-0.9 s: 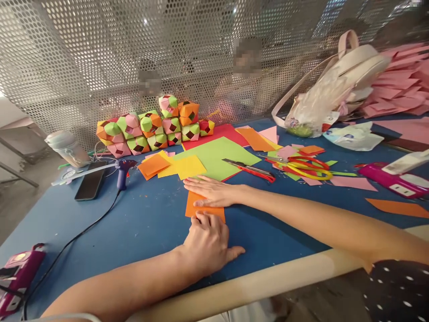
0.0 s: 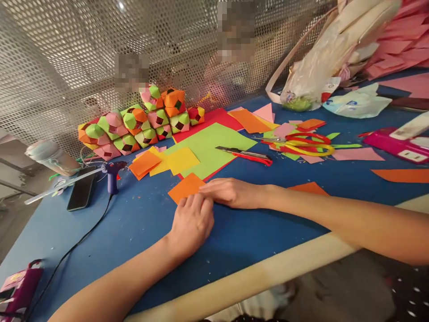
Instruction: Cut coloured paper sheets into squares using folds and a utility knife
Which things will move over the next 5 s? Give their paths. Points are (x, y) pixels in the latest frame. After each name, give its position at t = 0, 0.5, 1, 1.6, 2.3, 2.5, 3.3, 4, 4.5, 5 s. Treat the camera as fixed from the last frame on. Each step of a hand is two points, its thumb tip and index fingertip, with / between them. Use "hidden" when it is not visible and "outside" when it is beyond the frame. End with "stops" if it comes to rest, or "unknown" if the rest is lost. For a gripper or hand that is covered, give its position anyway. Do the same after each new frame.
folded orange paper: (188, 190) (194, 188) (199, 192) (199, 194) (200, 192) (200, 190) (203, 188) (207, 209) (208, 213) (207, 215)
red utility knife: (247, 156) (246, 152) (247, 154) (241, 179) (242, 180) (241, 176) (237, 177) (237, 179) (235, 183) (248, 195)
left hand: (210, 210)/(210, 207) (213, 207)/(213, 200) (199, 193)/(196, 183) (202, 198)/(194, 180) (206, 207)/(197, 174) (204, 207)/(196, 172) (203, 202)/(202, 172) (208, 205)/(202, 179) (202, 202)/(204, 183) (201, 200)/(206, 197)
right hand: (212, 201)/(201, 203) (237, 164)/(226, 162) (246, 157)/(238, 154) (250, 178)/(236, 180) (251, 181)/(238, 180) (251, 176)/(240, 175) (246, 179)/(236, 179) (245, 181)/(234, 181) (244, 183)/(233, 185) (260, 193)/(247, 197)

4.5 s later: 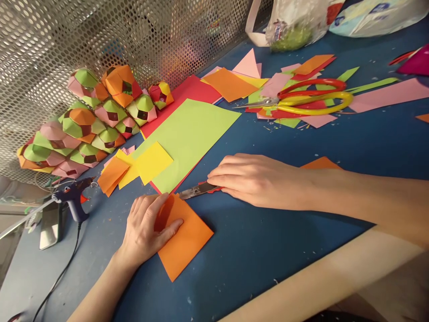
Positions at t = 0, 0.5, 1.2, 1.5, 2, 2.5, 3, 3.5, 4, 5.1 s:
folded orange paper: (182, 235) (184, 234) (189, 233) (188, 234) (189, 232) (189, 233) (190, 231) (190, 231) (189, 231) hidden
red utility knife: (209, 188) (227, 206) (236, 215) (239, 216) (239, 214) (240, 213) (241, 210) (247, 216) (243, 221) (243, 230)
left hand: (177, 217)/(170, 198) (175, 215)/(181, 210) (191, 239)/(203, 220) (187, 235)/(201, 218) (189, 236)/(200, 217) stops
right hand: (222, 185)/(211, 188) (241, 200)/(227, 205) (254, 214)/(233, 211) (261, 214)/(238, 211) (260, 213)/(237, 211) (262, 212)/(239, 209) (263, 211)/(240, 208) (270, 217)/(244, 214) (269, 222)/(244, 218) (268, 232)/(242, 226)

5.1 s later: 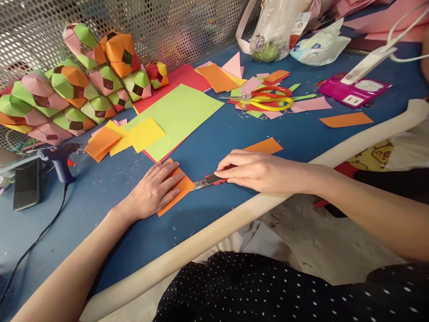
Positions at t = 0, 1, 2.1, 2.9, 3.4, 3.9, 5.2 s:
red utility knife: (216, 180) (215, 186) (205, 198) (195, 203) (192, 205) (193, 209) (235, 138)
right hand: (232, 177)/(216, 178) (230, 187)/(216, 188) (220, 199)/(208, 202) (209, 204)/(199, 208) (208, 201)/(199, 210) (207, 206)/(197, 211) (176, 180)/(163, 167)

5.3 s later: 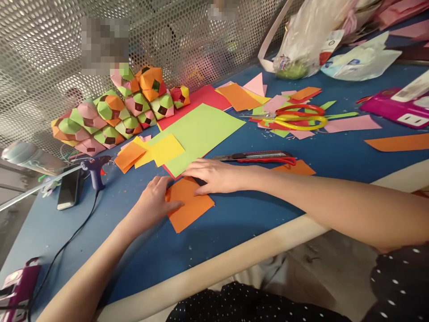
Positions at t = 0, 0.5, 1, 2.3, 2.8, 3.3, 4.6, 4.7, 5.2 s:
folded orange paper: (188, 204) (188, 203) (188, 204) (180, 183) (123, 150) (119, 160) stops
yellow paper square: (167, 149) (167, 149) (167, 149) (167, 149) (167, 149) (165, 148) (133, 145) (134, 148) (132, 150)
left hand: (180, 202)/(174, 185) (181, 201)/(174, 198) (180, 201)/(177, 194) (169, 183)/(161, 191) (113, 155)/(111, 152) (152, 152)/(146, 141) (131, 153)/(132, 153) (140, 156)/(139, 152) (158, 161)/(159, 155)
right hand: (194, 195)/(182, 181) (196, 185)/(185, 188) (195, 195)/(183, 196) (189, 172)/(186, 170) (189, 175)/(190, 181) (188, 178)/(188, 179) (191, 181)/(189, 169) stops

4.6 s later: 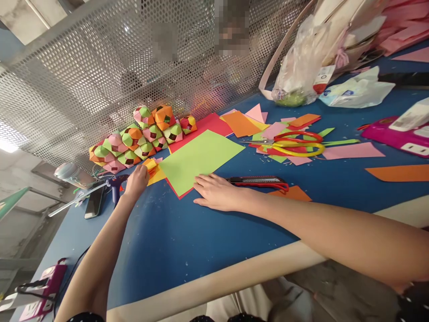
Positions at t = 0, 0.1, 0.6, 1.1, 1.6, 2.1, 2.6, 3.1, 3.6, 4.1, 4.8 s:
large green paper sheet: (202, 158) (202, 158) (202, 158) (202, 158) (204, 157) (205, 158) (204, 159) (199, 159) (198, 159) (197, 159) (206, 149)
left hand: (147, 172)/(148, 172) (153, 175)/(153, 171) (168, 180)/(169, 174) (176, 178)/(175, 178) (183, 192)/(181, 178) (187, 192)/(185, 178) (179, 185)/(184, 179) (192, 189)/(186, 177) (191, 188)/(182, 187) (191, 188)/(182, 189) (179, 184)/(189, 169)
right hand: (195, 200)/(195, 188) (195, 200)/(195, 188) (197, 200)/(196, 189) (196, 200)/(195, 188) (196, 194)/(199, 188) (200, 189)/(198, 182) (206, 179)/(206, 176) (229, 149)/(229, 147) (231, 150)/(234, 146) (225, 139)/(226, 136) (221, 131)/(214, 126)

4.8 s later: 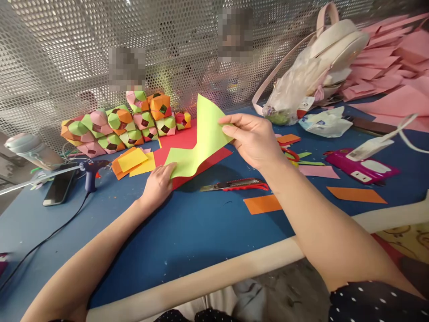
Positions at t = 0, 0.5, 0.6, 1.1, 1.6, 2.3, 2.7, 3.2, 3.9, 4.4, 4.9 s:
red utility knife: (237, 185) (237, 185) (237, 185) (229, 185) (248, 166) stops
large green paper sheet: (203, 146) (176, 155) (174, 164) (148, 166) (186, 190) (201, 204) (197, 204) (171, 192) (171, 192) (172, 192) (183, 206)
short orange paper strip: (263, 204) (263, 204) (263, 204) (263, 204) (263, 204) (263, 204) (263, 204) (263, 204) (265, 199) (249, 155) (244, 164)
left hand: (166, 178)/(178, 165) (146, 186)/(160, 173) (141, 196)/(156, 182) (123, 198)/(129, 184) (147, 224)/(163, 208) (140, 194)/(139, 183) (152, 192)/(147, 183) (137, 199)/(131, 178) (138, 198)/(134, 179) (137, 200)/(134, 180) (141, 206)/(147, 184)
right hand: (222, 130)/(216, 124) (224, 148)/(220, 151) (227, 146)/(223, 151) (225, 186)/(221, 186) (230, 150)/(232, 150) (178, 203)/(177, 183) (179, 203)/(177, 184) (214, 144)/(210, 135) (273, 192)/(272, 190) (239, 139)/(238, 132) (150, 174)/(151, 171)

